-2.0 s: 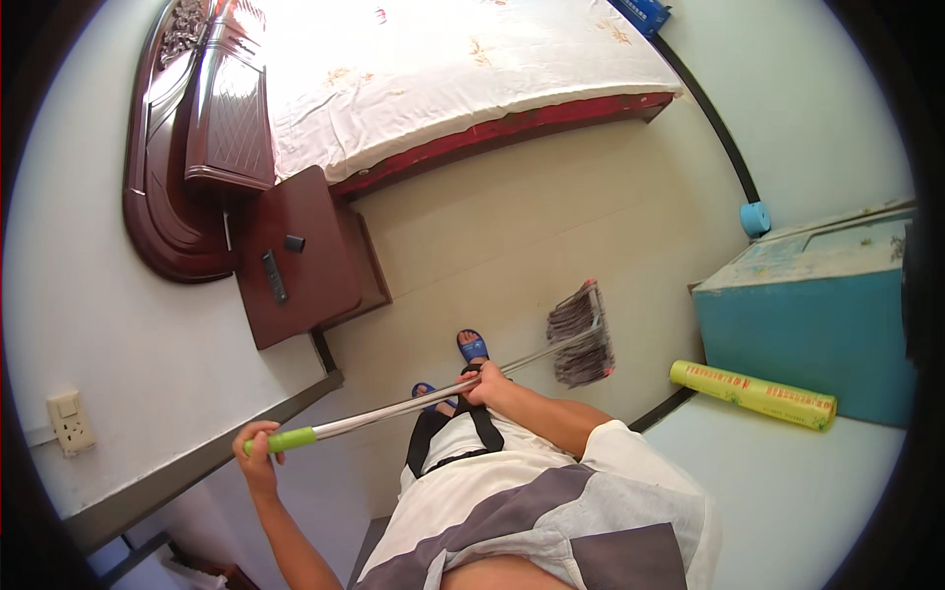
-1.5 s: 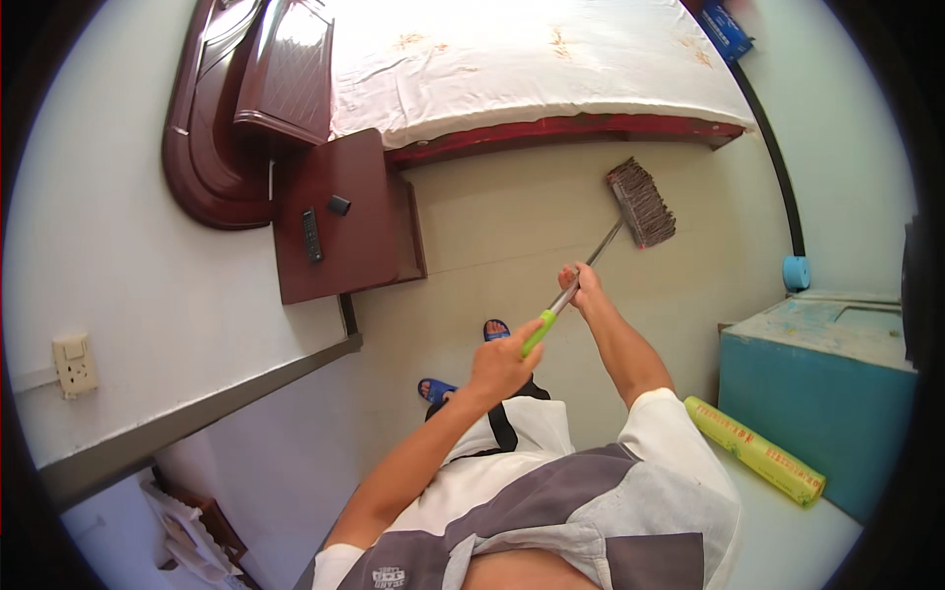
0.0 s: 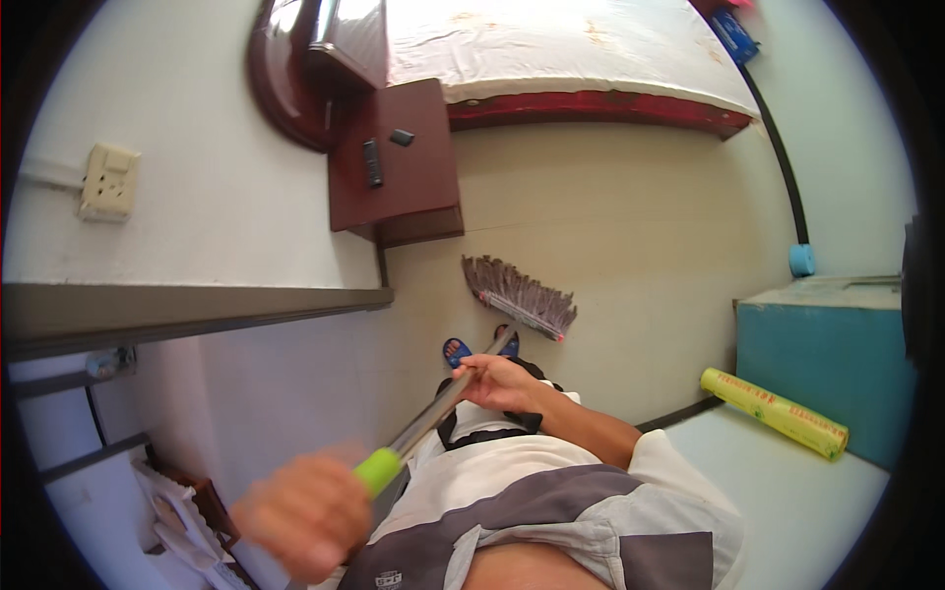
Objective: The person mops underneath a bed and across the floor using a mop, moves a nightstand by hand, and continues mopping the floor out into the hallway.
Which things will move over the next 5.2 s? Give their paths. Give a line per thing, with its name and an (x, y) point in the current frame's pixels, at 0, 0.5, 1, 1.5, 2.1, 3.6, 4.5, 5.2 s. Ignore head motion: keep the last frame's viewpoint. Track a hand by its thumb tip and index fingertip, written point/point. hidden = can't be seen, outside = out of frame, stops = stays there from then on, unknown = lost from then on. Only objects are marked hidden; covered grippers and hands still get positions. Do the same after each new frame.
string mop with metal handle and green grip: (484, 361) (602, 296) (616, 267) (482, 350) (426, 373) (479, 399) (370, 400) (470, 341)
left hand: (350, 550)/(344, 549) outside (555, 342)/(561, 342) (350, 433)/(356, 434) (210, 438)/(211, 440) (332, 425)/(351, 408) (161, 389)/(169, 375) (336, 437)/(348, 427)
right hand: (469, 359)/(468, 364) (548, 295)/(538, 304) (583, 267)/(578, 271) (459, 350)/(444, 356) (410, 353)/(411, 355) (447, 387)/(446, 387) (357, 376)/(358, 375) (475, 326)/(471, 328)

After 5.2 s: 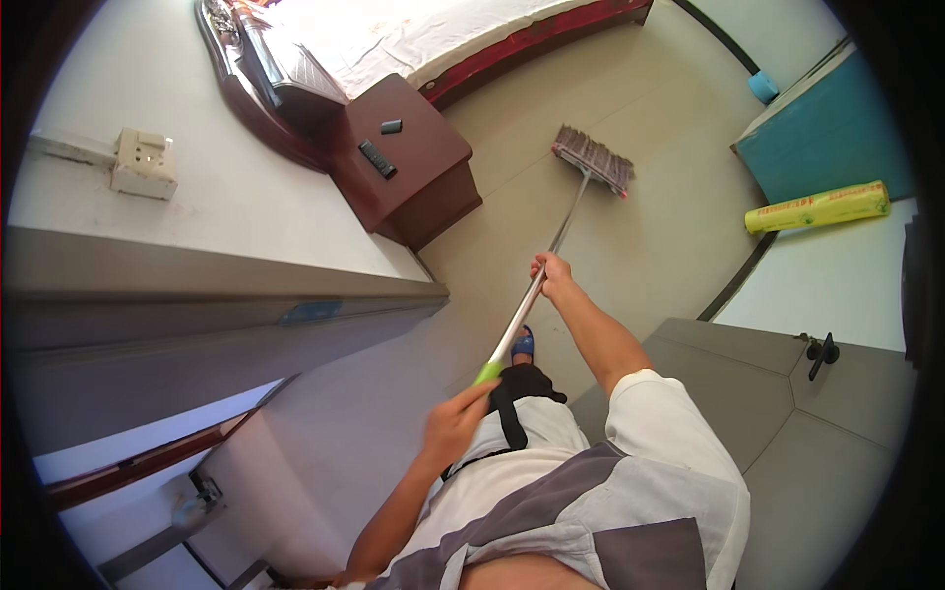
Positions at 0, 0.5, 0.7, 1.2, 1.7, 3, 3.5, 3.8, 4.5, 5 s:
string mop with metal handle and green grip: (552, 251) (474, 319) (459, 350) (487, 355) (513, 325) (504, 385) (521, 353) (535, 390) (613, 352) (612, 269)
left hand: (479, 404)/(486, 387) (405, 476)/(412, 459) (429, 534)/(426, 509) (573, 528)/(576, 507) (658, 481)/(673, 469) outside (638, 531)/(609, 523) (615, 582)/(592, 571) outside (599, 395)/(594, 391)
right hand: (542, 254)/(540, 257) (476, 311)/(473, 316) (466, 331)/(468, 337) (495, 342)/(510, 346) (511, 313)/(516, 319) (474, 350)/(482, 354) (501, 307)/(513, 318) (520, 347)/(532, 354) (534, 325)/(547, 331) (584, 271)/(585, 277)

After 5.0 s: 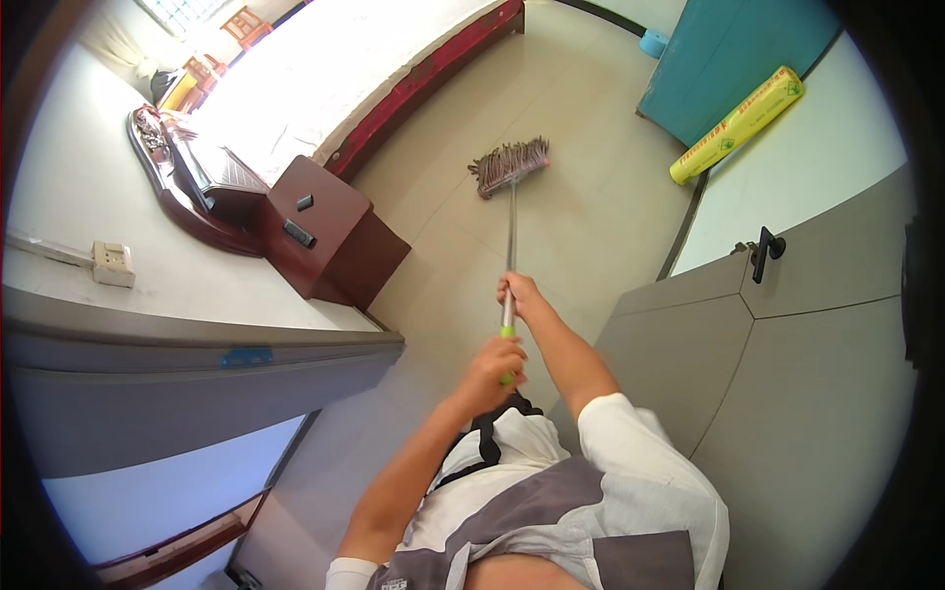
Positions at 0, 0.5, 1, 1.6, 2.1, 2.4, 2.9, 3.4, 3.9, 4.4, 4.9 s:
string mop with metal handle and green grip: (511, 263) (493, 352) (413, 457) (429, 436) (525, 362) (508, 410) (388, 501) (352, 513) (343, 469) (423, 387) (355, 509)
left hand: (522, 379)/(512, 376) (474, 517)/(462, 511) (340, 585)/(332, 581) outside (437, 493)/(453, 498) (408, 531)/(425, 541) (284, 570)/(299, 572) (229, 574)/(237, 581) (212, 574)/(213, 568) (383, 512)/(387, 510) (306, 589)/(308, 588)
right hand: (499, 276)/(501, 280) (488, 352)/(489, 356) (424, 431)/(422, 433) (422, 404)/(424, 408) (511, 360)/(510, 363) (496, 401)/(491, 407) (391, 476)/(386, 477) (382, 470)/(384, 475) (388, 413)/(391, 419) (435, 378)/(434, 384) (369, 486)/(368, 491)

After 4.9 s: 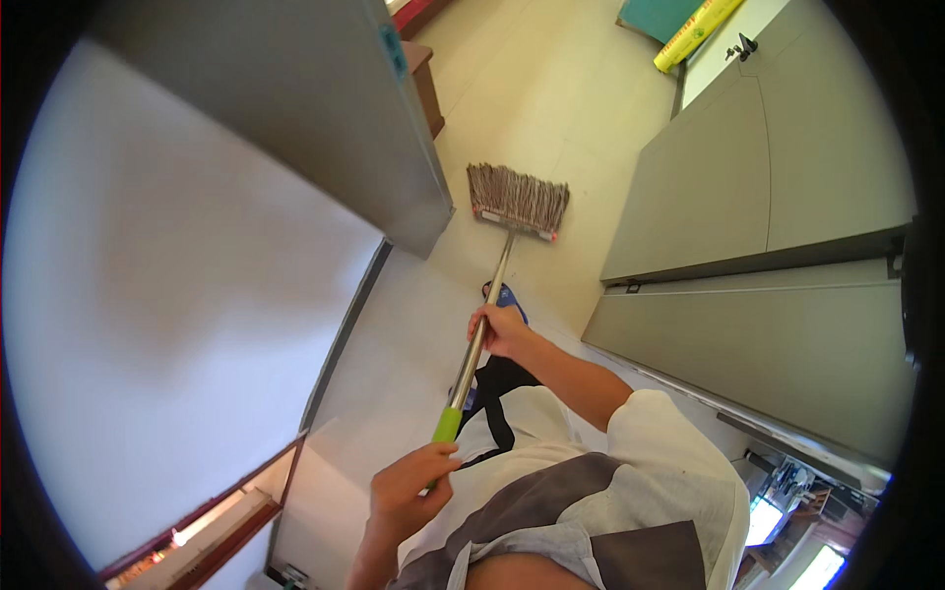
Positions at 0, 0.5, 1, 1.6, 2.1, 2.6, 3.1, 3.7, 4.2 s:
string mop with metal handle and green grip: (492, 299) (438, 432) (448, 405) (554, 289) (525, 382) (413, 527) (397, 550) (446, 441) (448, 391)
left hand: (442, 472)/(453, 460) outside outside (502, 460)/(517, 450) (528, 529)/(528, 532) outside outside outside (434, 510)/(446, 505)
right hand: (477, 311)/(477, 316) (432, 411)/(430, 416) (424, 386)/(433, 388) (547, 283)/(551, 289) (547, 338)/(544, 350) (442, 471)/(438, 478) (420, 485)/(427, 490) (463, 368)/(472, 373) (457, 374)/(459, 376)

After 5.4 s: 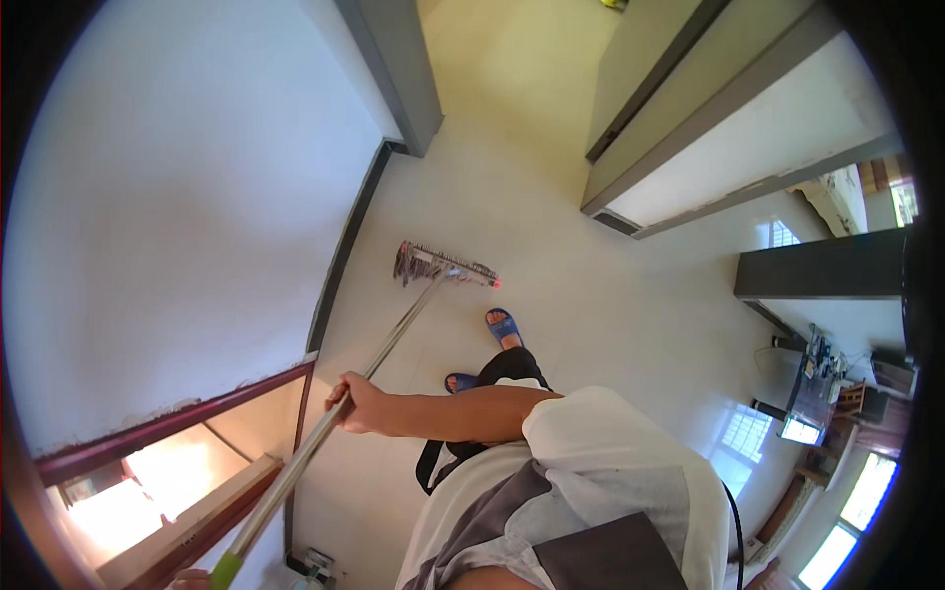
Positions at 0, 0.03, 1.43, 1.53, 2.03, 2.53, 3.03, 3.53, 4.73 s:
string mop with metal handle and green grip: (369, 372) (369, 367) (581, 268) (564, 269) (433, 321) (441, 367) (632, 301) (602, 308) (415, 339)
left hand: (187, 580)/(193, 579) (168, 570)/(177, 572) (459, 305)/(472, 302) (422, 335)/(433, 335) (219, 451)/(225, 443) (193, 427)/(192, 412) (467, 335)/(467, 324) (502, 371)/(499, 353) (163, 396)/(164, 375)
right hand: (340, 382)/(343, 387) (338, 377)/(342, 382) (538, 285)/(537, 284) (518, 289)/(516, 288) (400, 332)/(401, 335) (407, 364)/(413, 366) (610, 295)/(608, 301) (561, 314)/(557, 316) (375, 327)/(379, 334)

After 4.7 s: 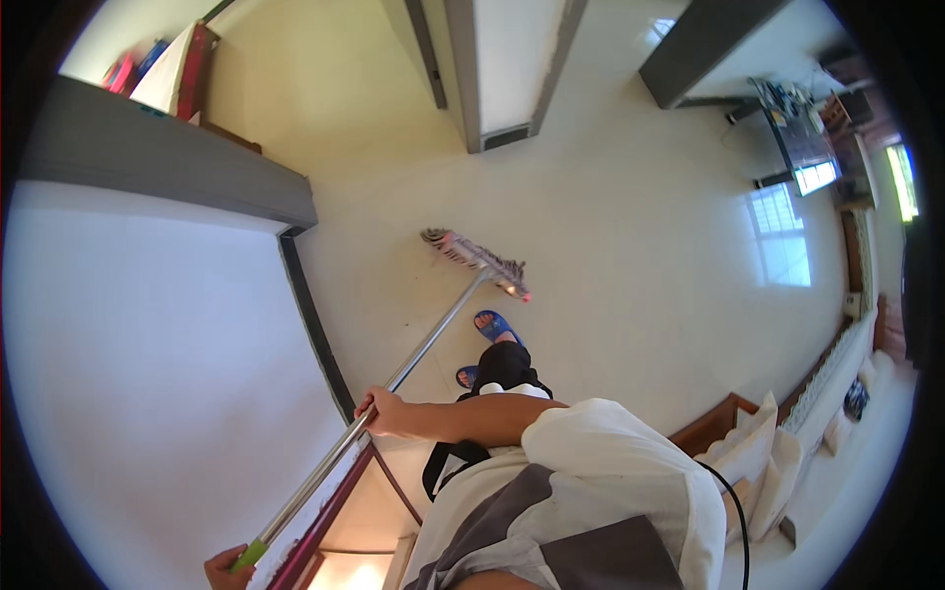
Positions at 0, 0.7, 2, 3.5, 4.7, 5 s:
string mop with metal handle and green grip: (394, 383) (444, 355) (461, 456) (367, 404) (482, 529) (473, 488)
left hand: (251, 561)/(243, 546) (405, 570)/(398, 559) outside/(472, 588) (432, 495)/(432, 488) outside outside
right hand: (365, 395)/(372, 399) (429, 376)/(432, 380) (467, 446)/(469, 448) (385, 387)/(391, 389) (490, 521)/(494, 524) (476, 490)/(480, 493)

